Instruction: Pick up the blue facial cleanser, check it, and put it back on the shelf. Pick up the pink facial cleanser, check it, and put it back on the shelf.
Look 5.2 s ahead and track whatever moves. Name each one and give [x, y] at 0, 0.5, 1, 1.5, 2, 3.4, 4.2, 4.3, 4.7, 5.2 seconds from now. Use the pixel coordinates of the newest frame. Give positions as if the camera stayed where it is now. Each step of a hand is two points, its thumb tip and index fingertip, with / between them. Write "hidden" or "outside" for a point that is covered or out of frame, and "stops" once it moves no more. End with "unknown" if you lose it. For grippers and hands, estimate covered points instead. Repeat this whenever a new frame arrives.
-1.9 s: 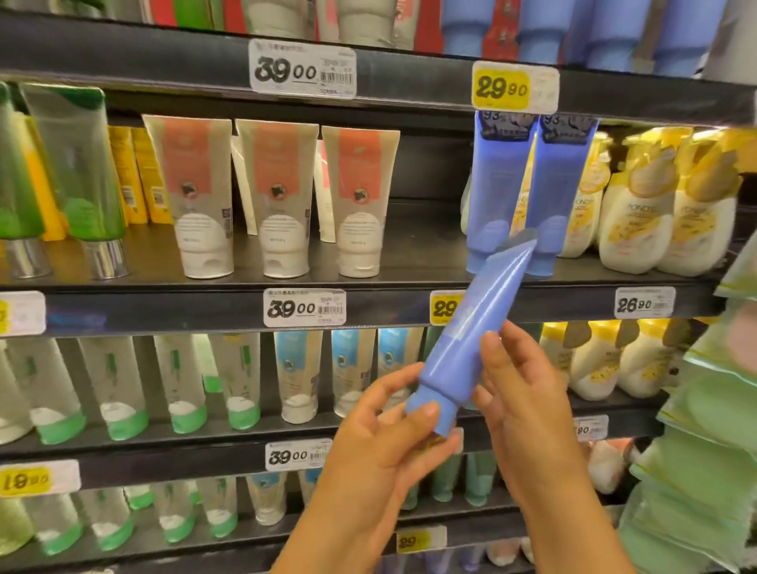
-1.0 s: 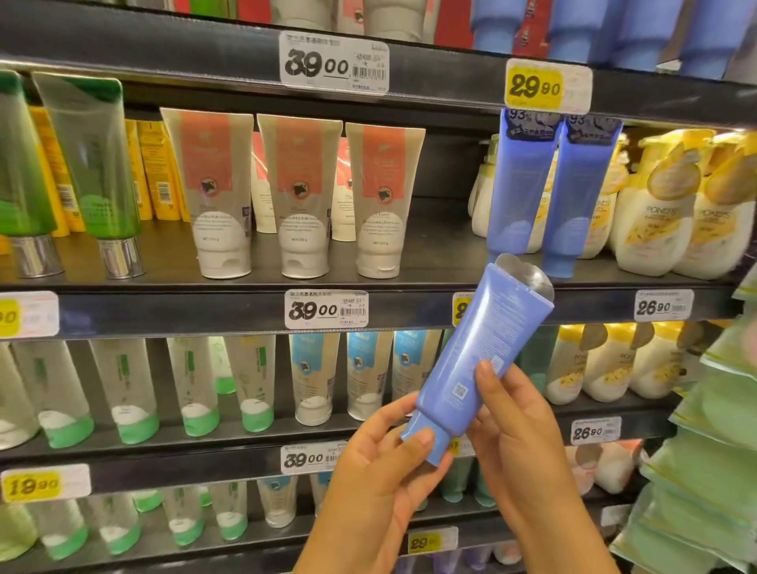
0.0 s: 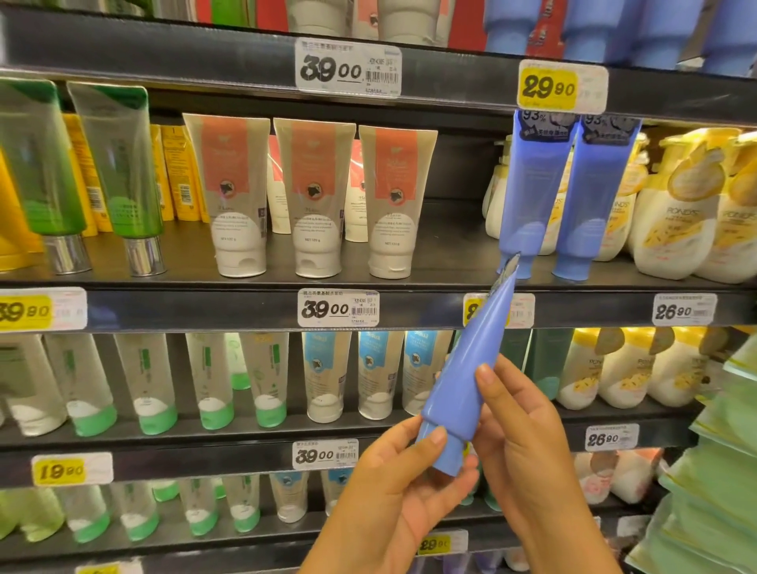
blue facial cleanser tube: [471, 369] [478, 363] [497, 367] [504, 366] [509, 390] [475, 325] [475, 220] [476, 211] [468, 203] [472, 204]
left hand: [470, 454]/[477, 431] [439, 437]/[448, 417] [461, 448]/[462, 423] [461, 452]/[447, 401] [474, 467]/[466, 431] [502, 414]/[468, 374] [400, 252]/[385, 229] [395, 250]/[371, 213] [410, 244]/[366, 193] [413, 243]/[370, 205]
right hand: [476, 373]/[456, 344] [486, 365]/[460, 346] [510, 366]/[476, 345] [513, 376]/[477, 355] [541, 375]/[497, 349] [495, 312]/[456, 312] [453, 240]/[467, 227] [454, 225]/[478, 212] [434, 225]/[486, 189] [442, 252]/[475, 215]

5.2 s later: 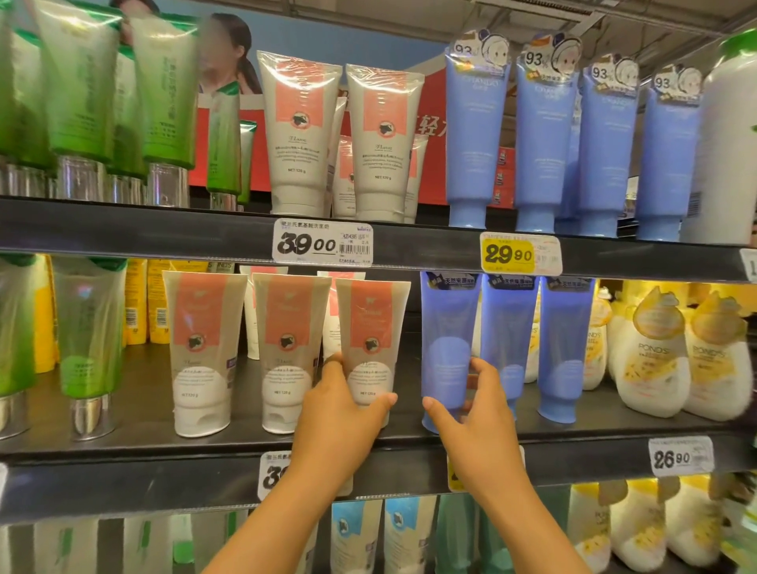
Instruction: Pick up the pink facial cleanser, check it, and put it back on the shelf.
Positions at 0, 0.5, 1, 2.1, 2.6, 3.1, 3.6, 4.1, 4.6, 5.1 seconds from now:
pink and white facial cleanser tube: [370, 347] [374, 354] [385, 379] [412, 564] outside outside outside outside outside outside
left hand: [391, 386]/[347, 344] [399, 393]/[365, 360] [414, 416]/[384, 386] outside/[389, 572] outside outside outside outside outside outside
right hand: [421, 396]/[453, 358] [424, 387]/[462, 353] [447, 381]/[455, 370] [428, 538]/[414, 524] outside/[402, 566] outside outside outside outside outside

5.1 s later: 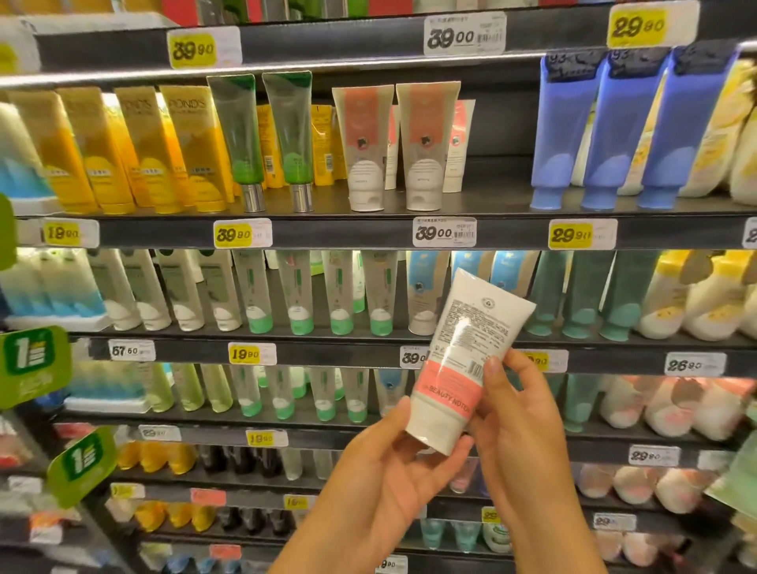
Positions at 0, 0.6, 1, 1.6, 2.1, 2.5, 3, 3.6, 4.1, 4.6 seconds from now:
pink and white facial cleanser tube: [466, 359] [485, 379] [494, 370] [506, 377] [536, 370] [516, 330] [509, 315] [478, 219] [479, 137] [486, 146]
left hand: [420, 405]/[457, 405] [444, 417]/[481, 420] [466, 417]/[494, 413] [479, 425]/[475, 374] [495, 421]/[487, 364] [495, 411]/[469, 362] [490, 347]/[495, 336] [477, 270]/[457, 254] [465, 181]/[455, 156] [444, 186]/[405, 141]
right hand: [488, 362]/[477, 342] [495, 380]/[468, 358] [511, 378]/[476, 354] [515, 364]/[483, 350] [544, 371]/[520, 333] [522, 355]/[516, 309] [514, 290]/[493, 291] [464, 240]/[482, 218] [462, 160]/[480, 128] [462, 173]/[499, 124]

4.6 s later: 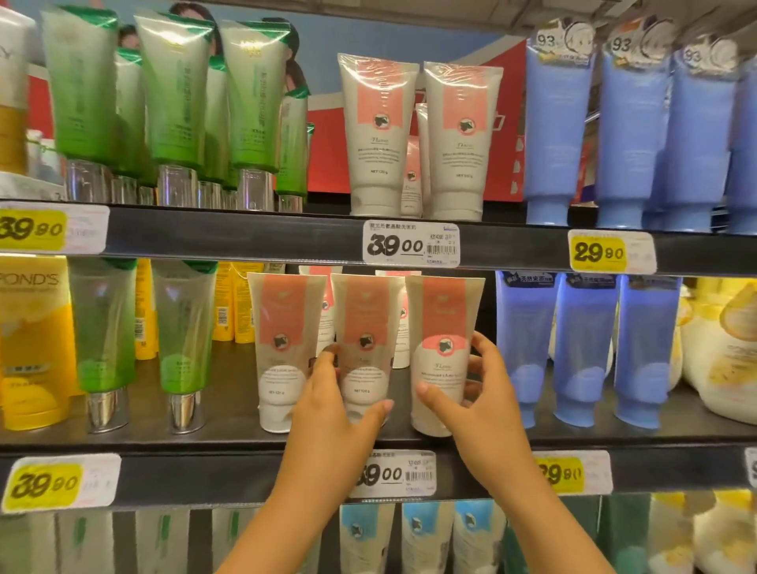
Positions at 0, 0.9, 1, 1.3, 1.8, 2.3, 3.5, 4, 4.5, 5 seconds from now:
pink and white facial cleanser tube: [367, 343] [366, 343] [369, 345] [375, 352] [403, 437] outside outside outside outside outside
left hand: [391, 397]/[341, 333] [387, 396]/[337, 337] [390, 398]/[342, 338] [402, 403]/[359, 350] [431, 513]/[394, 442] outside unknown
right hand: [414, 383]/[457, 329] [421, 390]/[454, 352] [421, 388]/[454, 349] [421, 388]/[452, 350] [447, 436]/[448, 414] outside/[459, 572] outside outside outside outside

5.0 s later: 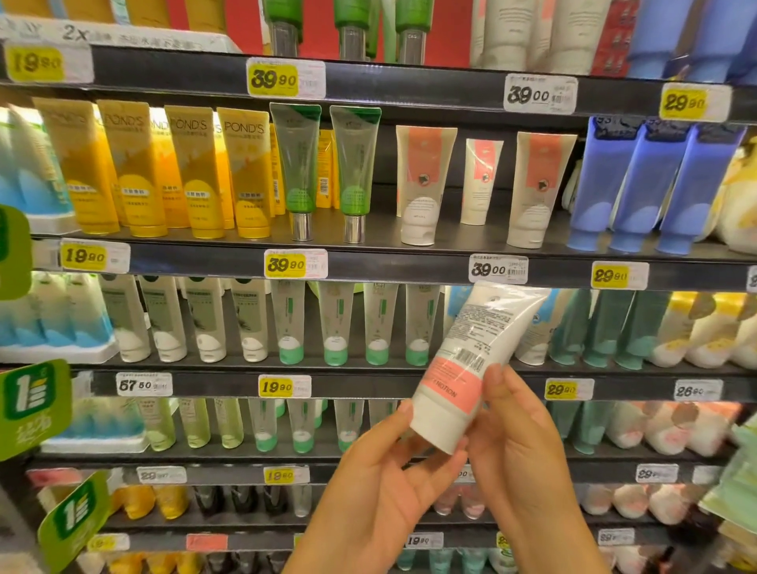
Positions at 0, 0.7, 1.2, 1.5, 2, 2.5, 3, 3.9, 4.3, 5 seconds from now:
pink and white facial cleanser tube: [473, 365] [460, 365] [464, 357] [449, 375] [456, 367] [442, 365] [437, 385] [435, 376] [399, 364] [376, 328]
left hand: [426, 413]/[457, 410] [437, 414]/[417, 399] [423, 412]/[446, 407] [430, 431]/[417, 396] [413, 407]/[444, 404] [423, 426]/[411, 390] [441, 439]/[422, 387] [425, 448]/[410, 395] [377, 448]/[368, 392] [351, 381]/[359, 375]
right hand: [490, 367]/[457, 340] [483, 366]/[456, 348] [487, 361]/[467, 343] [467, 364]/[446, 352] [474, 366]/[454, 339] [457, 369]/[426, 363] [456, 367]/[424, 367] [434, 382]/[445, 342] [403, 377]/[411, 340] [397, 329]/[406, 322]

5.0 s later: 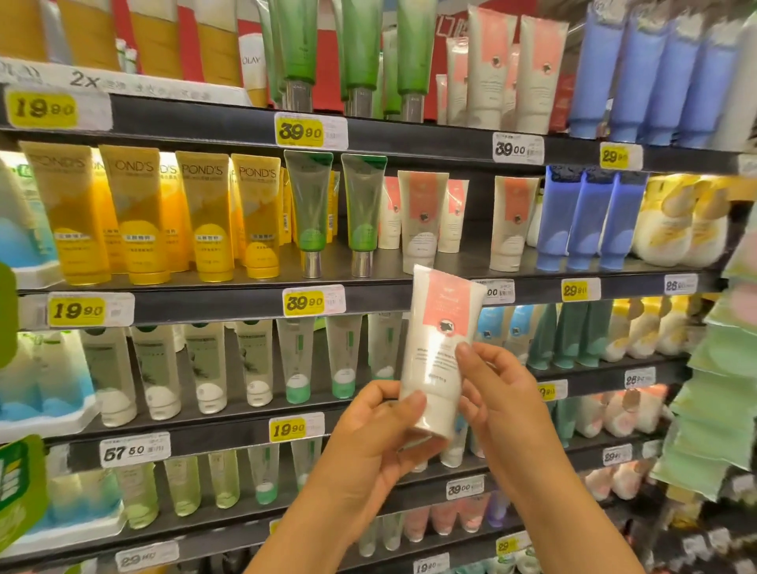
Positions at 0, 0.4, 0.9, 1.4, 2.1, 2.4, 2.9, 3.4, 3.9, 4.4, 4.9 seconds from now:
pink and white facial cleanser tube: [439, 352] [464, 271] [470, 221] [462, 225] [466, 227] [468, 226] [470, 219] stops
pink and white facial cleanser tube: [421, 219] [421, 219] [421, 219] [421, 222] [421, 223] [421, 224] [436, 262] [416, 376] [440, 426] [500, 400] [516, 383]
left hand: [432, 402]/[423, 397] [464, 320]/[447, 304] [425, 245]/[396, 216] [436, 250]/[413, 223] [437, 247]/[411, 224] [438, 245]/[414, 227] [456, 286]/[435, 271] [437, 405]/[412, 376] [404, 469]/[429, 459] [461, 457]/[476, 436] [470, 427]/[508, 423]
right hand: [460, 351]/[454, 344] [446, 289]/[463, 266] [453, 234]/[474, 208] [440, 247]/[470, 214] [447, 247]/[480, 220] [450, 244]/[482, 219] [456, 252]/[459, 243] [431, 365]/[417, 363] [463, 417]/[439, 407] [515, 397]/[490, 372] [538, 379]/[514, 356]

